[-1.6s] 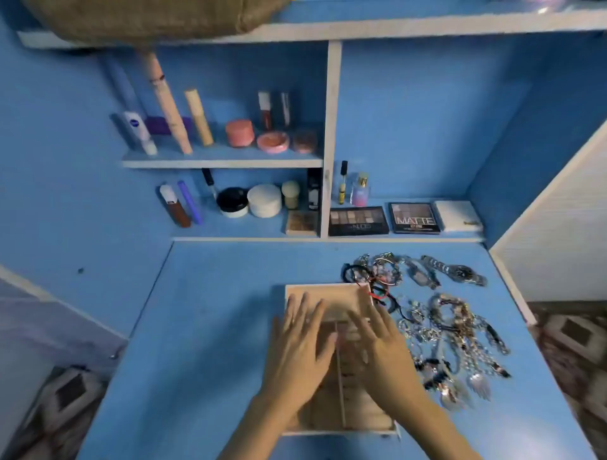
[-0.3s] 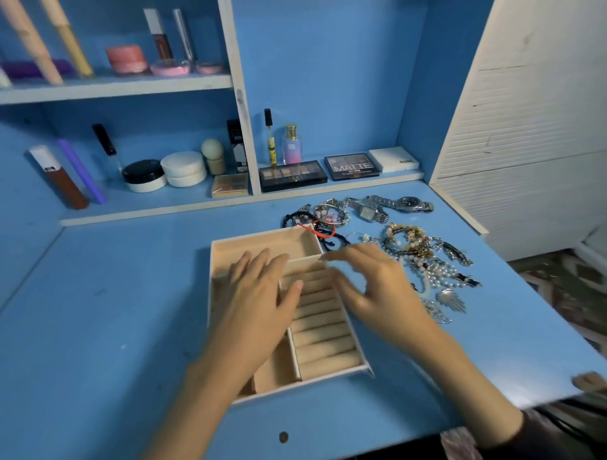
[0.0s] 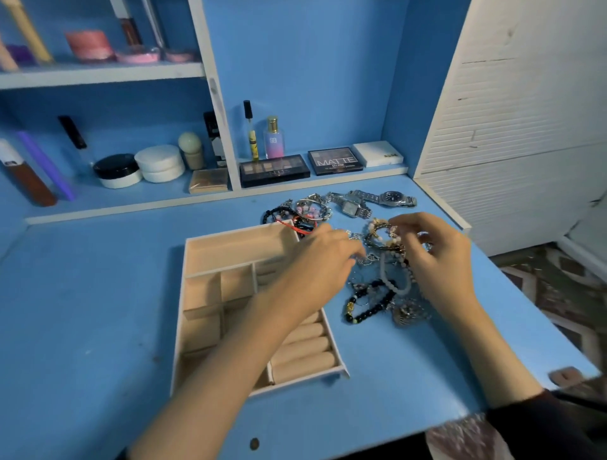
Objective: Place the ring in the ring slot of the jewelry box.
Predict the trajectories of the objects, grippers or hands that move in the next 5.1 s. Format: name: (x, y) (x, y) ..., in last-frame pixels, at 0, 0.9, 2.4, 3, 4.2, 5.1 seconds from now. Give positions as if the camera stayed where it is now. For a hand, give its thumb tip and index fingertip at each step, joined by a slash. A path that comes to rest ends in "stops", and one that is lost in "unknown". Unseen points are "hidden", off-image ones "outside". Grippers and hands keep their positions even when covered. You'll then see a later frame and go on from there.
ornate silver crown ring: hidden (342, 238) (331, 236) (330, 234) hidden (266, 269)
chunky silver ring: hidden hidden (358, 245) (357, 247) (303, 222) (288, 259)
left hand: (360, 250)/(369, 246) (346, 233)/(348, 232) (329, 229)/(332, 225) (328, 230)/(331, 227) (274, 266)/(280, 252) (245, 250)/(259, 241)
right hand: (406, 232)/(386, 223) (433, 250)/(405, 244) (364, 249)/(364, 242) (356, 245)/(360, 243) (312, 217)/(309, 226) (292, 251)/(292, 260)

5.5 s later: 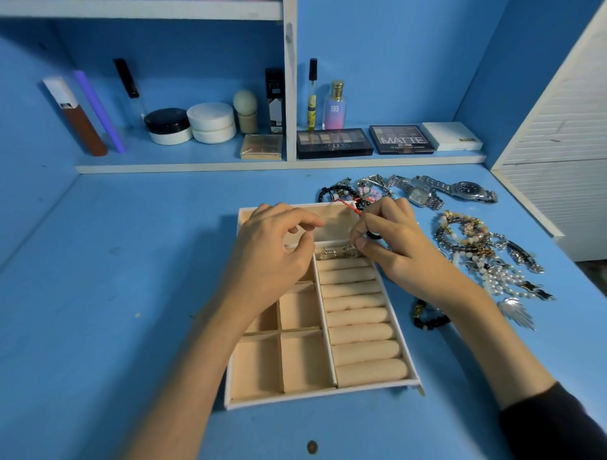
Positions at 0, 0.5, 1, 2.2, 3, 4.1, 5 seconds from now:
left hand: (309, 233)/(328, 224) (310, 233)/(329, 224) (309, 233)/(328, 226) (421, 251)/(430, 251) (434, 281)/(430, 268) (446, 281)/(444, 269) (436, 270)/(439, 266)
right hand: (355, 239)/(352, 247) (351, 246)/(348, 242) (344, 253)/(346, 253) (474, 231)/(455, 227) (477, 235)/(457, 231) (459, 270)/(458, 263) (446, 271)/(456, 265)

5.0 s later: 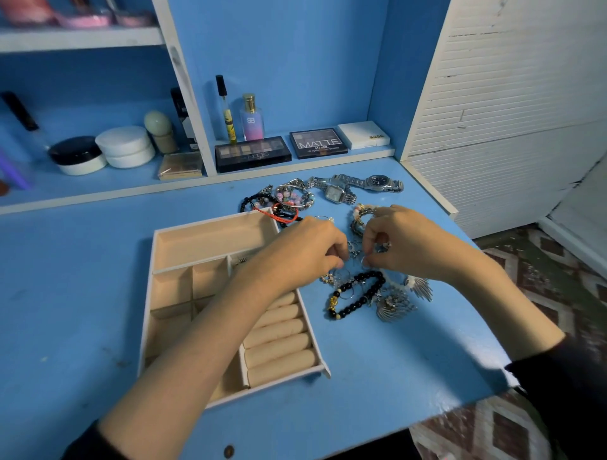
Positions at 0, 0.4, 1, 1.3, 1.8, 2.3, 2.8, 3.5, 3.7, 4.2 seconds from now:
thin silver ring: (345, 259) (333, 247) (313, 227) (259, 255) (256, 282) (251, 286) (247, 289) stops
thin silver band ring: (363, 260) (360, 221) (358, 221) (299, 242) (280, 252) (279, 255) (263, 279) (267, 283) stops
left hand: (347, 260)/(351, 256) (337, 250)/(344, 257) (312, 229)/(321, 217) (259, 258)/(271, 247) (257, 279)/(262, 275) (242, 284)/(259, 283) (196, 252)/(225, 244) (194, 253)/(222, 246) (196, 254)/(223, 247) (205, 254)/(229, 247)
right hand: (358, 260)/(364, 254) (357, 223)/(366, 224) (356, 223)/(363, 218) (298, 246)/(302, 244) (283, 255)/(286, 256) (280, 258)/(285, 260) (276, 268)/(278, 274) (272, 276)/(274, 277) (272, 278)/(273, 279) (289, 256)/(287, 257)

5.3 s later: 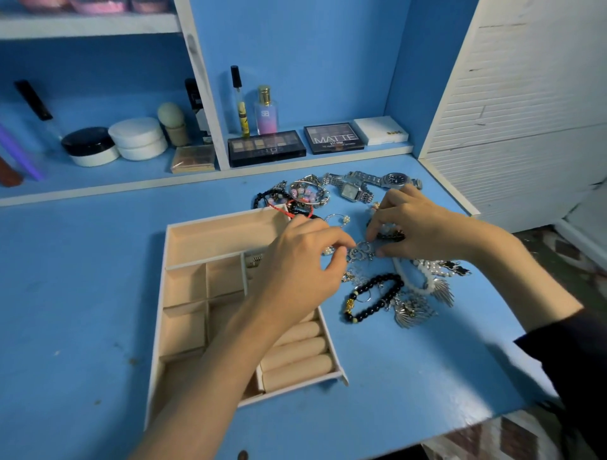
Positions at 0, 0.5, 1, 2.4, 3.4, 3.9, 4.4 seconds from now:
small silver ring: (372, 247) (383, 228) (397, 210) (394, 213) (298, 271) (291, 279) (295, 281)
small silver ring: hidden hidden hidden (368, 256) (269, 273) (260, 286) (263, 290)
left hand: (343, 242)/(353, 246) (347, 231)/(360, 229) (377, 244)/(362, 240) (372, 255)/(364, 248) (276, 277)/(273, 273) (264, 287)/(259, 291) (271, 291)/(265, 297)
right hand: (369, 254)/(362, 239) (383, 225)/(387, 226) (395, 207)/(401, 213) (391, 213)/(399, 218) (296, 272)/(306, 277) (303, 275)/(301, 277) (315, 287)/(313, 289)

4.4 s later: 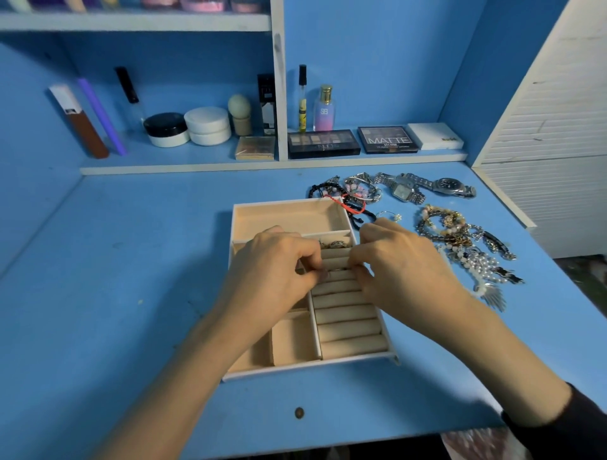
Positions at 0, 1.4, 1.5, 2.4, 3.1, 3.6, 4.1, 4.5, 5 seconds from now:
thin silver wire ring: hidden hidden hidden hidden hidden hidden hidden (414, 278) (411, 254)
black bead bracelet with gold charm: (422, 294) (422, 294) (422, 294) (423, 293) (414, 289) (405, 282) (411, 284) stops
left hand: (330, 272)/(327, 276) (319, 259)/(343, 260) (342, 255)/(356, 251) (398, 263)/(396, 254) (397, 265)/(398, 243) (386, 255)/(394, 246) (384, 248)/(388, 242) (385, 244)/(390, 236) (366, 246)/(380, 242)
right hand: (367, 276)/(366, 277) (418, 213)/(407, 213) (426, 213)/(415, 212) (410, 287)/(424, 283) (404, 277)/(405, 270) (391, 269)/(392, 259) (415, 272)/(416, 273) (407, 279)/(412, 270) (406, 256)/(422, 258)

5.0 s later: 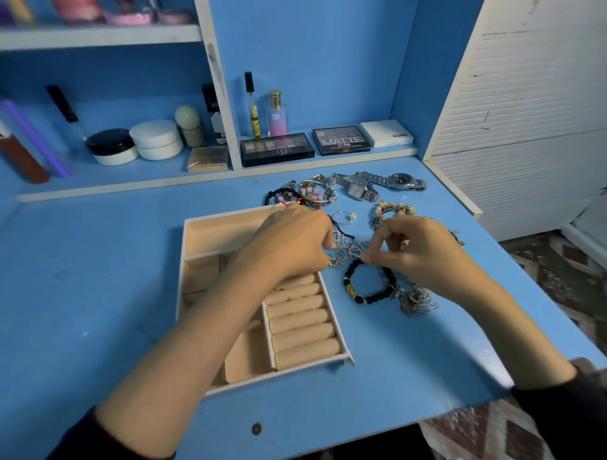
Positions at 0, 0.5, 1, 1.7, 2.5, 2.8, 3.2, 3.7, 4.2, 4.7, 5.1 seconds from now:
slim decorated ring: hidden hidden (327, 267) (329, 241) (300, 281) (298, 284) (290, 285) stops
thin silver wire ring: (365, 252) (369, 219) (369, 219) (369, 222) (357, 234) (357, 234) (339, 245) (303, 279) (298, 277) (301, 280) (301, 282)
left hand: (321, 249)/(335, 243) (333, 262)/(329, 253) (330, 268)/(320, 256) (332, 248)/(331, 242) (301, 279)/(306, 273) (297, 276)/(308, 274) (257, 258)/(291, 253) (232, 255)/(261, 251) stops
right hand: (358, 255)/(372, 256) (365, 218)/(380, 226) (365, 219)/(378, 227) (364, 222)/(380, 233) (351, 237)/(368, 244) (351, 236)/(368, 244) (335, 245)/(355, 250) (298, 284)/(314, 283) (300, 279)/(300, 273) (302, 276)/(300, 262) (308, 274)/(310, 274)

